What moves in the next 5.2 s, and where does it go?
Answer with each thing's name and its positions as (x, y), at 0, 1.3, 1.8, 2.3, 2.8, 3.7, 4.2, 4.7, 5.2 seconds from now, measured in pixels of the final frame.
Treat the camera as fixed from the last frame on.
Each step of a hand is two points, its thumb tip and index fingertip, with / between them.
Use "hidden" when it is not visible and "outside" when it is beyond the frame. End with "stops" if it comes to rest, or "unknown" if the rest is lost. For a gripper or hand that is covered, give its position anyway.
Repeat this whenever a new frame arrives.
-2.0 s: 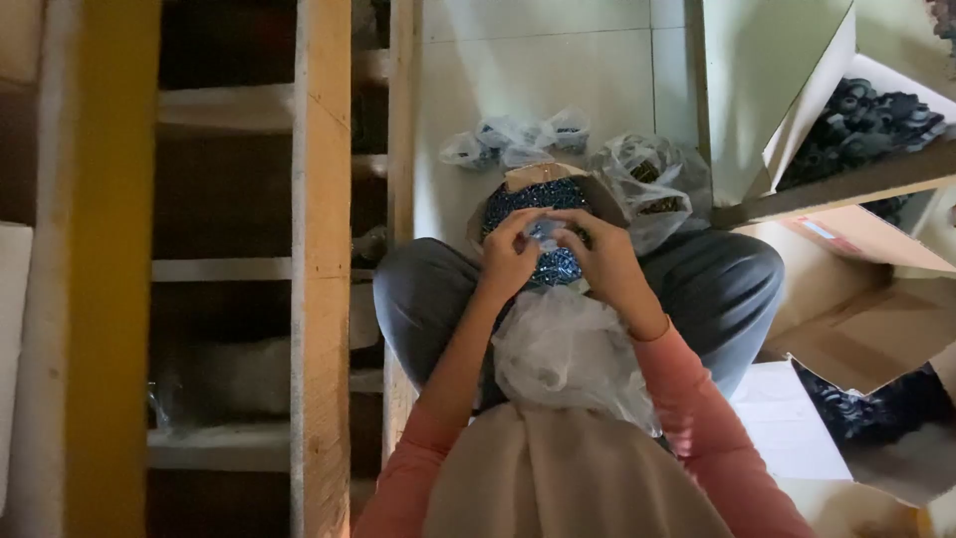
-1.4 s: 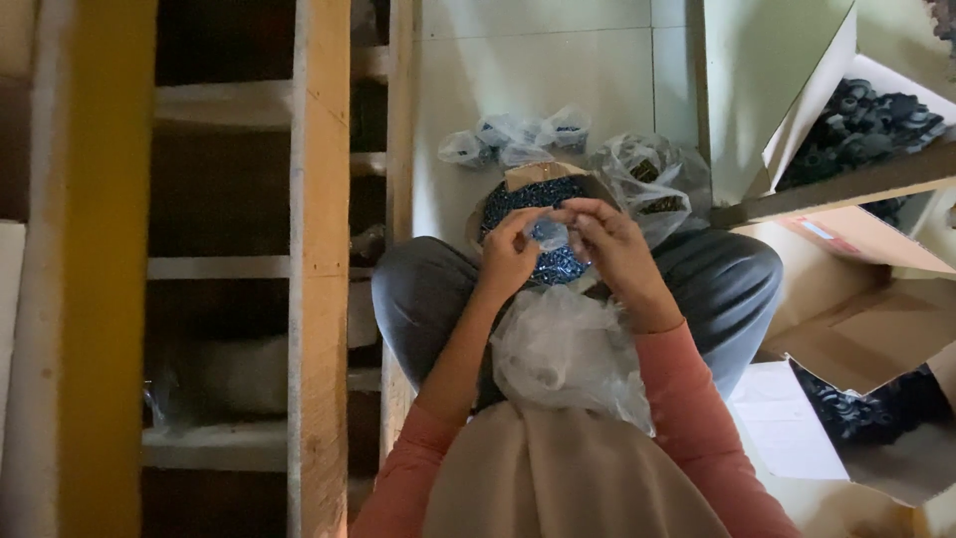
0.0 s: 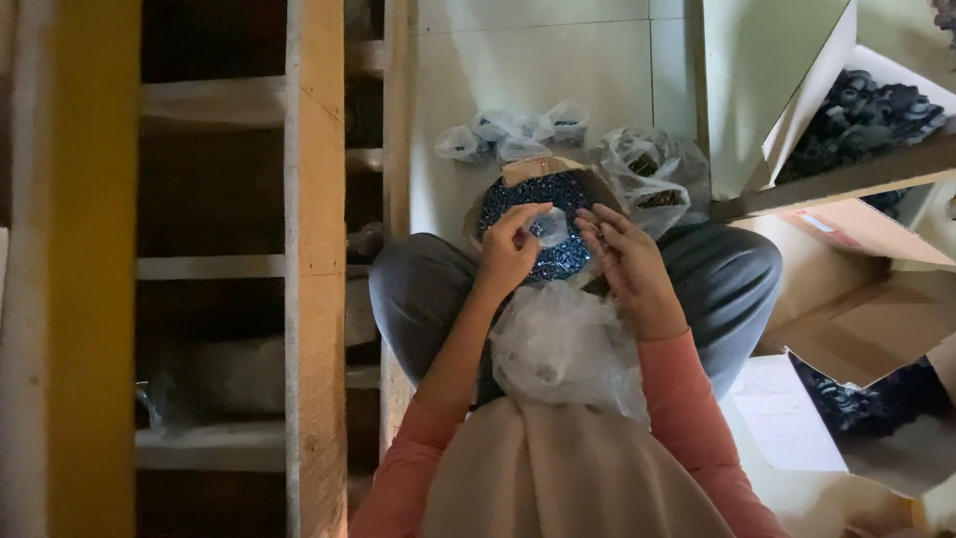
small clear plastic bag: (550, 227) (550, 229) (547, 226) (538, 212) (539, 214) (542, 223) (543, 223) (539, 230) (546, 226)
left hand: (528, 237)/(553, 207) (527, 235)/(555, 207) (524, 229)/(547, 201) (515, 224)/(533, 191) (516, 221)/(536, 188) (521, 230)/(540, 199) (521, 233)/(543, 201) stops
right hand: (602, 229)/(595, 208) (593, 222)/(584, 189) (574, 198)/(570, 168) (547, 249)/(548, 236) (542, 269)/(538, 252) (579, 202)/(565, 212) (589, 216)/(574, 203) (549, 211)/(542, 204) (591, 196)/(576, 214)

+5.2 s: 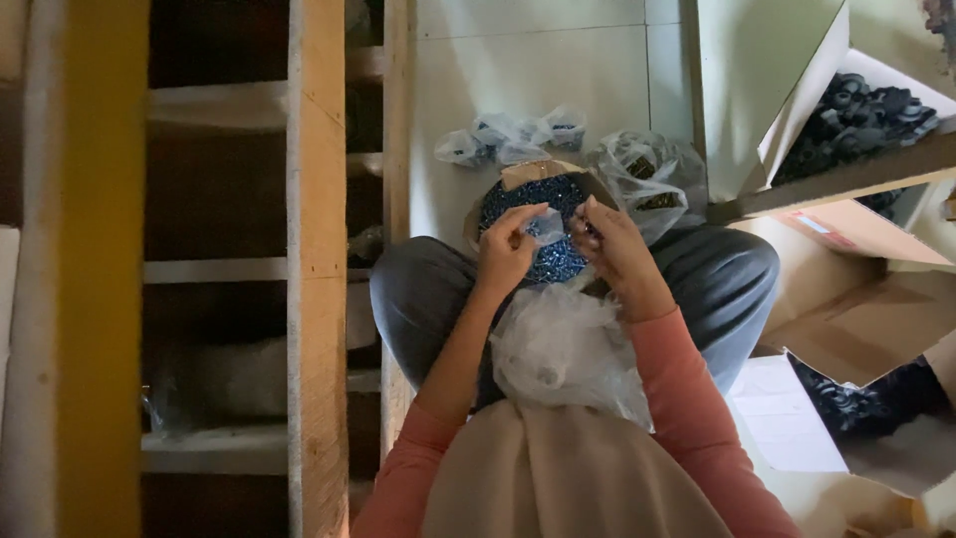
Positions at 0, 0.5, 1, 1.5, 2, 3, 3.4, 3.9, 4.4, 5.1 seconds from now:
right hand: (590, 196)/(575, 215) (529, 210)/(521, 200) (542, 209)/(546, 212) (570, 195)/(565, 210) (562, 213)/(556, 222) (566, 214)/(576, 203) (551, 224)/(562, 213) (580, 209)/(567, 201) (603, 212)/(600, 205) (582, 225)/(575, 195)

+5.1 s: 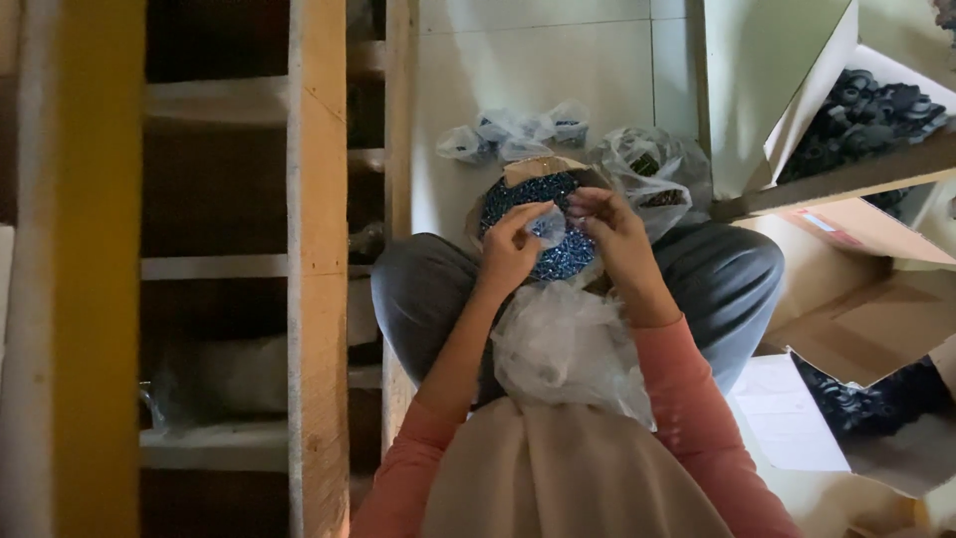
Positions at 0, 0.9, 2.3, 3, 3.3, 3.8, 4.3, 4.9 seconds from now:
left hand: (529, 232)/(553, 200) (530, 235)/(548, 204) (525, 217)/(534, 187) (531, 225)/(543, 194) (532, 231)/(546, 200) stops
right hand: (586, 224)/(580, 193) (545, 227)/(538, 186) (550, 272)/(538, 259) (591, 221)/(586, 214) (569, 219)/(557, 207) (582, 220)/(576, 209) (597, 218)/(591, 196) (579, 205)/(581, 192)

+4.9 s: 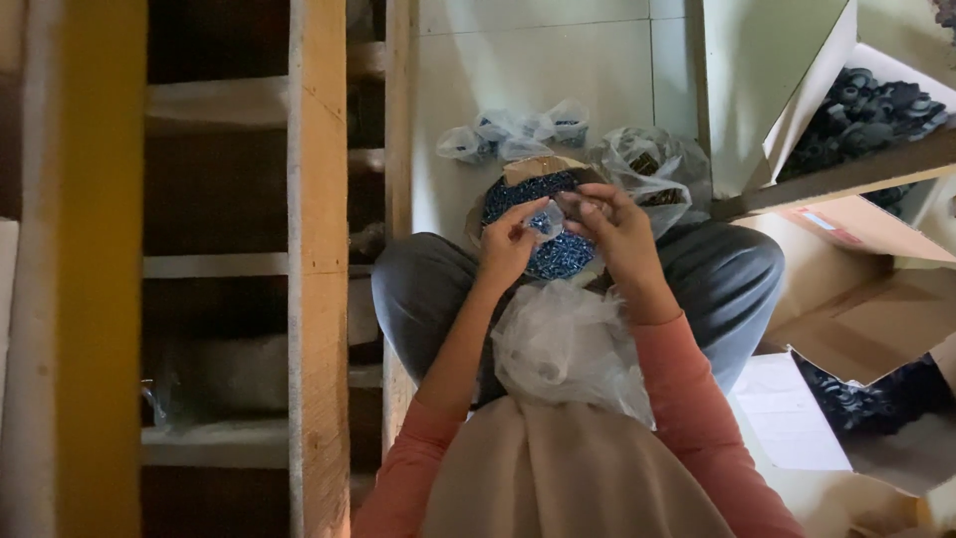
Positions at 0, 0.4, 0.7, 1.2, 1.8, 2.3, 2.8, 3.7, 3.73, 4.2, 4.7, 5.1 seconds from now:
left hand: (531, 229)/(546, 198) (531, 229)/(548, 198) (532, 228)/(548, 198) (532, 228)/(549, 198) (530, 232)/(548, 199) (530, 228)/(549, 198) (531, 226)/(548, 196) (520, 215)/(530, 185) stops
right hand: (578, 203)/(580, 189) (567, 205)/(568, 211) (586, 220)/(575, 194) (575, 207)/(563, 207) (569, 217)/(570, 185) (608, 192)/(581, 172) (615, 187)/(566, 157) (543, 250)/(553, 219) (543, 254)/(553, 222) (551, 270)/(552, 264) (578, 231)/(562, 221) (592, 221)/(573, 214)

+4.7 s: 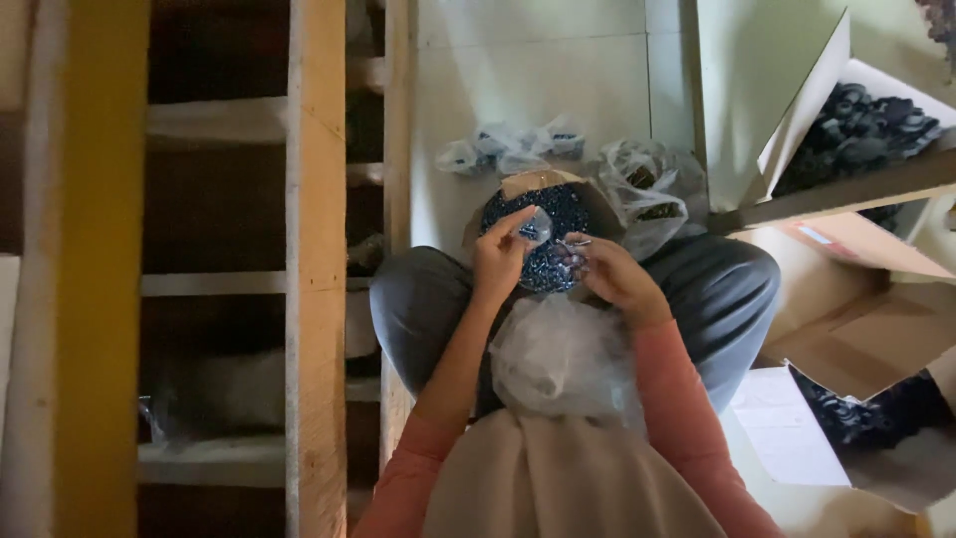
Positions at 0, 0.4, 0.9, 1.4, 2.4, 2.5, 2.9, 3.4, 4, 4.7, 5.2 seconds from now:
handful of small shiny blue pieces: (572, 257) (578, 250) (581, 251) (584, 251) (589, 251) (594, 255) (589, 253) stops
right hand: (576, 248)/(560, 237) (590, 237)/(571, 230) (587, 244)/(573, 227) (567, 229)/(560, 232) (590, 244)/(582, 222) (598, 244)/(585, 234) (566, 229)/(558, 233) (577, 234)/(576, 228) (578, 244)/(569, 227) (566, 246)/(561, 216) (591, 225)/(573, 220)

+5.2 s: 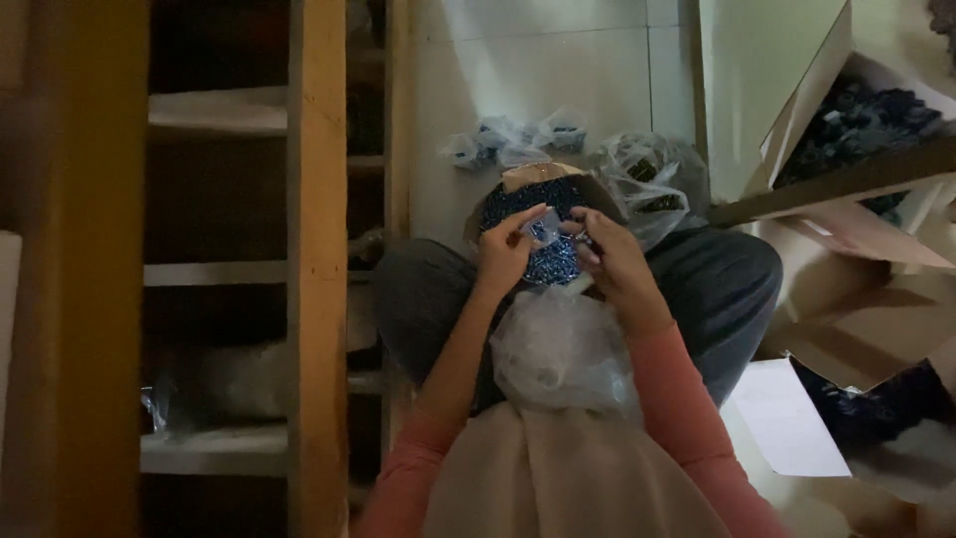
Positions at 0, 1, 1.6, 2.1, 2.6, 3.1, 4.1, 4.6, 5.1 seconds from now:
right hand: (592, 214)/(574, 209) (589, 218)/(584, 203) (570, 223)/(551, 194) (553, 220)/(539, 196) (590, 231)/(587, 211) (554, 222)/(542, 211) (555, 228)/(547, 201) (541, 227)/(541, 197) (544, 264)/(533, 245)

